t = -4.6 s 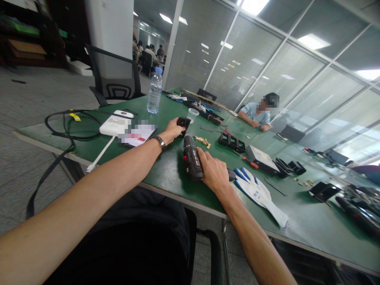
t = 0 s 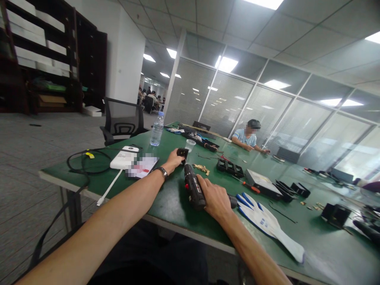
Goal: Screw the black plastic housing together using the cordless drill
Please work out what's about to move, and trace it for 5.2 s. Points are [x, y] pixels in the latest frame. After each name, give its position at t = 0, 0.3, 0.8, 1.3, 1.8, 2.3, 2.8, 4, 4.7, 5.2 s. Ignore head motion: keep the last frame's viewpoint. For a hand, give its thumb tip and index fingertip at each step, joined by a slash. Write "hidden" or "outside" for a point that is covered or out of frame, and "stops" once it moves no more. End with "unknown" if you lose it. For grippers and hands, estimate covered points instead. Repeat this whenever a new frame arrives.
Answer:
black and red cordless drill: [194, 188] [194, 188] [197, 184] [202, 174] [217, 167] [220, 167] [219, 167] [213, 169] stops
right hand: [200, 196]/[197, 176] [200, 196]/[198, 176] [199, 194]/[199, 173] [198, 180]/[198, 164] [211, 171]/[209, 170] [212, 172]/[210, 170] [210, 174]/[209, 173] [205, 176]/[205, 177] stops

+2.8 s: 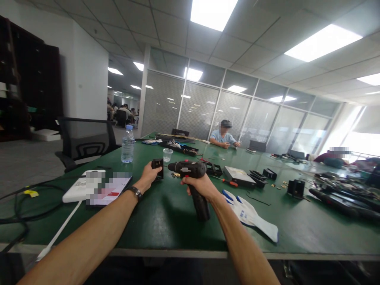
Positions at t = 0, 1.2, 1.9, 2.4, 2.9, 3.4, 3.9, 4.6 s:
black and red cordless drill: [192, 173] [187, 175] [186, 175] [186, 175] [186, 175] [185, 176] [185, 176] [187, 179]
right hand: [184, 181]/[183, 180] [179, 185]/[180, 186] [179, 185]/[182, 184] [180, 185]/[182, 183] [180, 186]/[182, 184] [179, 186]/[181, 186] [179, 186]/[181, 186] [180, 188]/[183, 189]

